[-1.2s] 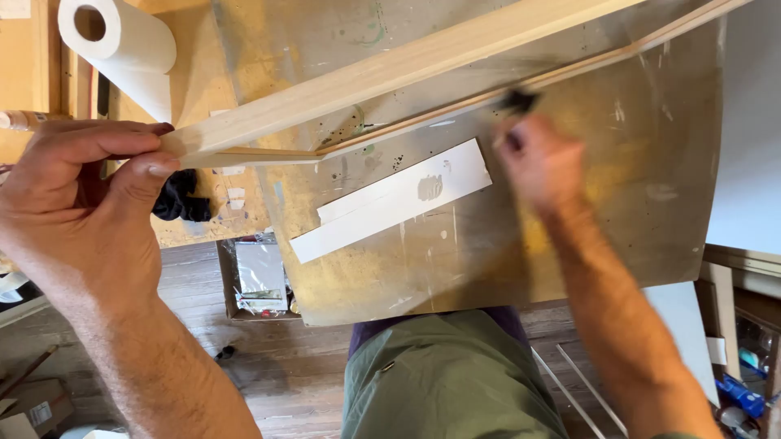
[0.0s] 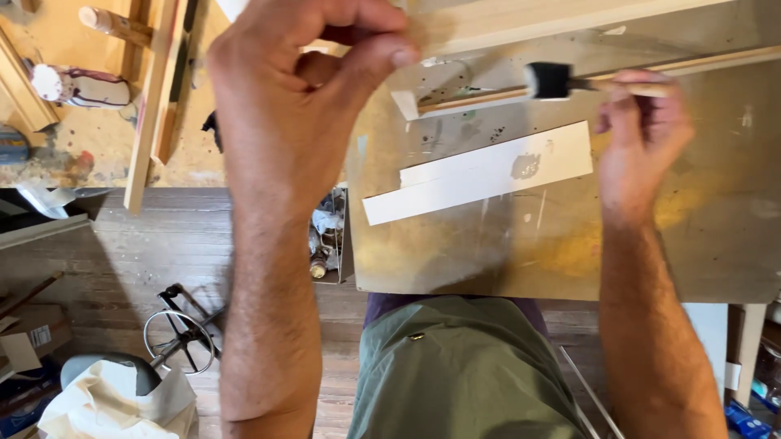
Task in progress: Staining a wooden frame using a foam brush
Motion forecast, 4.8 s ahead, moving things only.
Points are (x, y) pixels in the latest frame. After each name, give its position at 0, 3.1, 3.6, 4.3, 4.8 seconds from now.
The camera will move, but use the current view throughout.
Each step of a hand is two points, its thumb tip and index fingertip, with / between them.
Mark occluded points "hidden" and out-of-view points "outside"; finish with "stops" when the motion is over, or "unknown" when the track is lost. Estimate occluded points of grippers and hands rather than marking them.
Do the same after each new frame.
light wooden frame: (574, 43) hidden hidden (569, 49) (543, 52)
black foam brush with wooden handle: (583, 84) (660, 140) (710, 201) (704, 208) (530, 76)
right hand: (615, 92)/(617, 80) (704, 151)/(700, 150) (754, 222)/(751, 216) (763, 216)/(753, 213) (569, 71)/(566, 67)

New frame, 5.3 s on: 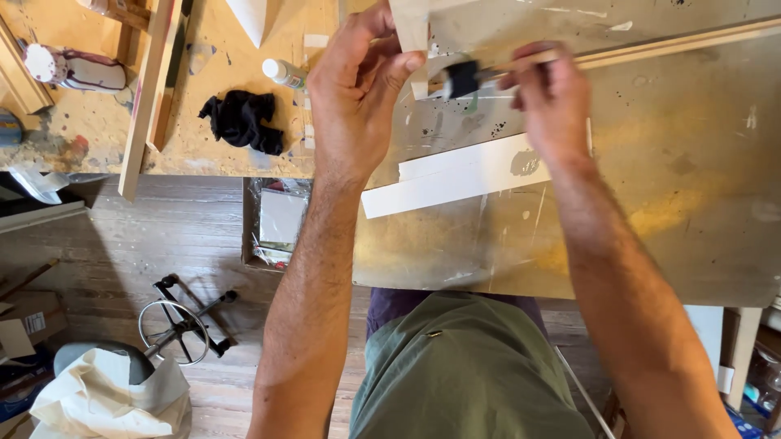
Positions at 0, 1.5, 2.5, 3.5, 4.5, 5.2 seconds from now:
light wooden frame: (561, 30) (564, 20) outside outside outside outside
black foam brush with wooden handle: (488, 73) (586, 66) (769, 59) outside (502, 108) (610, 76)
left hand: (416, 49)/(409, 18) (420, 60)/(414, 35) (407, 56)/(397, 25) (409, 52)/(398, 26) (414, 56)/(400, 28) (425, 60)/(413, 29)
right hand: (526, 63)/(521, 59) (631, 67)/(635, 63) (765, 72)/(755, 66) (737, 57)/(762, 65) (534, 108)/(533, 104) (583, 89)/(597, 94)

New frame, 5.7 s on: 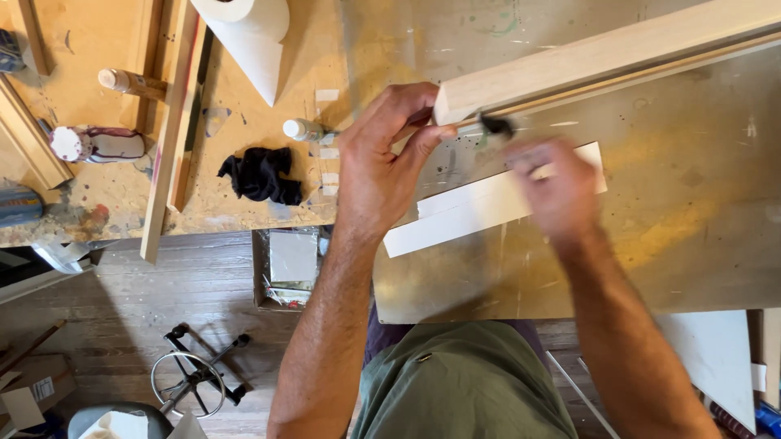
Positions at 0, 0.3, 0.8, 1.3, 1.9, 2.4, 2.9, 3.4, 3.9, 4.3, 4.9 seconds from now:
light wooden frame: (598, 61) (587, 65) (610, 60) (744, 52) outside (738, 113) (690, 110) (664, 103) (664, 94) (687, 88) (695, 73)
black foam brush with wooden handle: (510, 138) (491, 122) (520, 116) outside outside (742, 211) (554, 115) (541, 118) (723, 91) (568, 123) (695, 92)
left hand: (454, 127)/(442, 100) (455, 126)/(444, 98) (450, 121)/(419, 55) (476, 116)/(475, 58) outside (541, 96)/(569, 73) (565, 107)/(534, 68) (564, 93)/(531, 80) (561, 89)/(544, 52) (551, 88)/(535, 41) (568, 89)/(536, 86)
right hand: (514, 152)/(513, 153) (520, 120)/(520, 112) (553, 114)/(558, 105) outside outside outside (592, 101)/(589, 104) (575, 108)/(572, 110) (727, 94)/(730, 93) (588, 125)/(591, 121) (674, 114)/(671, 111)

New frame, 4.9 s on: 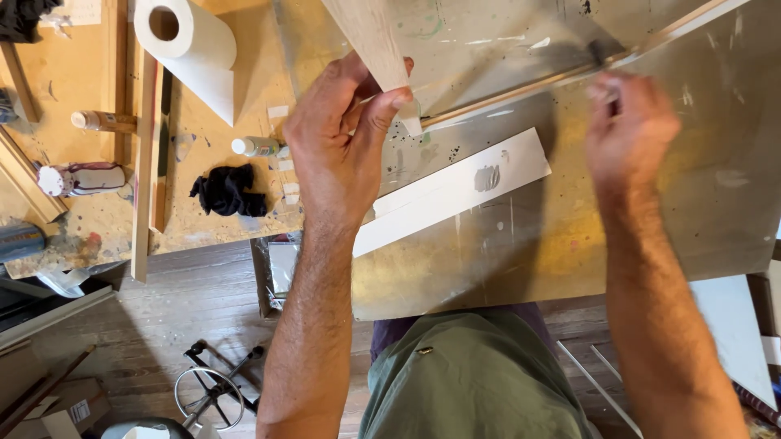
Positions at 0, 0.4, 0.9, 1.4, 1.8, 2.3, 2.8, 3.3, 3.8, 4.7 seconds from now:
light wooden frame: (512, 61) (505, 50) (498, 50) (503, 56) (513, 63) (508, 68) stops
black foam brush with wooden handle: (604, 71) (598, 90) (575, 96) (529, 101) (468, 115) (595, 81) (603, 78) (510, 100) (484, 116) (520, 112)
left hand: (406, 88)/(390, 88) (404, 88)/(403, 73) (403, 93)/(400, 75) (401, 99)/(390, 71) (402, 98)/(381, 51) (404, 94)/(383, 47) (402, 85)/(381, 40) stops
right hand: (589, 94)/(587, 91) (583, 113)/(582, 110) (577, 100)/(583, 94) (542, 99)/(545, 96) (496, 106)/(497, 102) (612, 82)/(612, 78) (619, 75)/(616, 82) (542, 97)/(543, 94) (514, 111)/(515, 113) (539, 117)/(543, 112)

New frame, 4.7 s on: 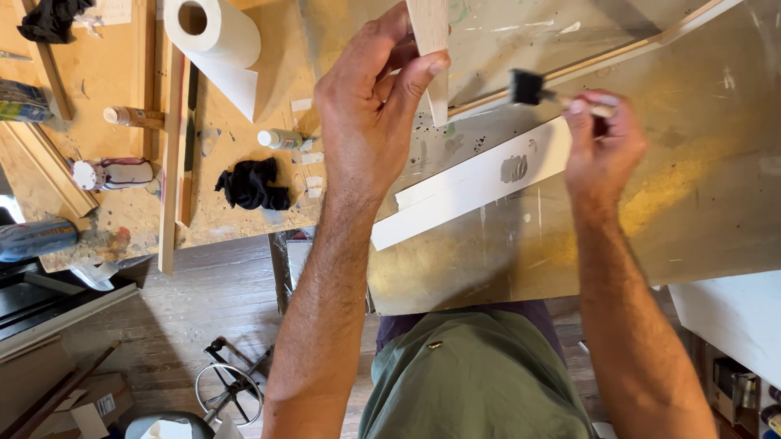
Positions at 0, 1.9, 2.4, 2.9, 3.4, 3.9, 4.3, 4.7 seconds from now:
light wooden frame: (549, 51) (547, 99) (615, 135) (585, 142) (563, 170) stops
black foam brush with wooden handle: (554, 98) hidden hidden outside (567, 184) (522, 197) (593, 257) (469, 292)
left hand: (442, 58)/(423, 15) (478, 176)/(476, 160) (511, 261)/(507, 255) (515, 248)/(509, 239) (435, 277)/(439, 268) (393, 256)/(399, 252) (406, 255)/(414, 247) (409, 251)/(413, 244)
right hand: (574, 102)/(578, 97) outside outside outside (581, 202)/(577, 192) (530, 218)/(527, 211) (619, 269)/(628, 271) (476, 307)/(481, 305)

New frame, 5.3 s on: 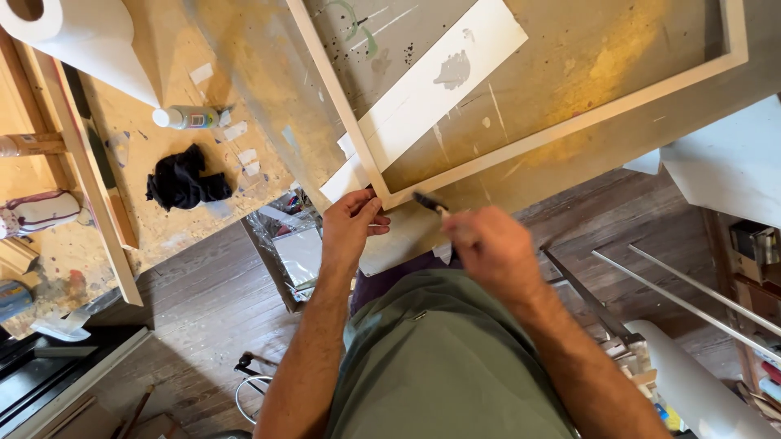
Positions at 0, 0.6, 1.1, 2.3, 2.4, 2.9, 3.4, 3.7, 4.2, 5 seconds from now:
black foam brush with wooden handle: (442, 212) (524, 169) (540, 171) (406, 220) (438, 201) (428, 217) (512, 183) (768, 84) (715, 99) (572, 157)
left hand: (377, 201)/(374, 194) (376, 205)/(373, 195) (371, 205)/(377, 191) (359, 220)/(373, 193) (359, 221)/(376, 195) (365, 197)/(377, 194) (362, 193)/(369, 200) (369, 194)/(375, 211) (374, 189)/(378, 212) (365, 194)/(368, 209)
right hand: (470, 217)/(469, 226) (545, 173)/(544, 177) (563, 173)/(568, 180) (426, 211)/(429, 211) (465, 197)/(466, 200) (444, 216)/(452, 217) (533, 198)/(524, 194) (759, 91)/(761, 94) (744, 104)/(748, 112) (602, 145)/(605, 151)

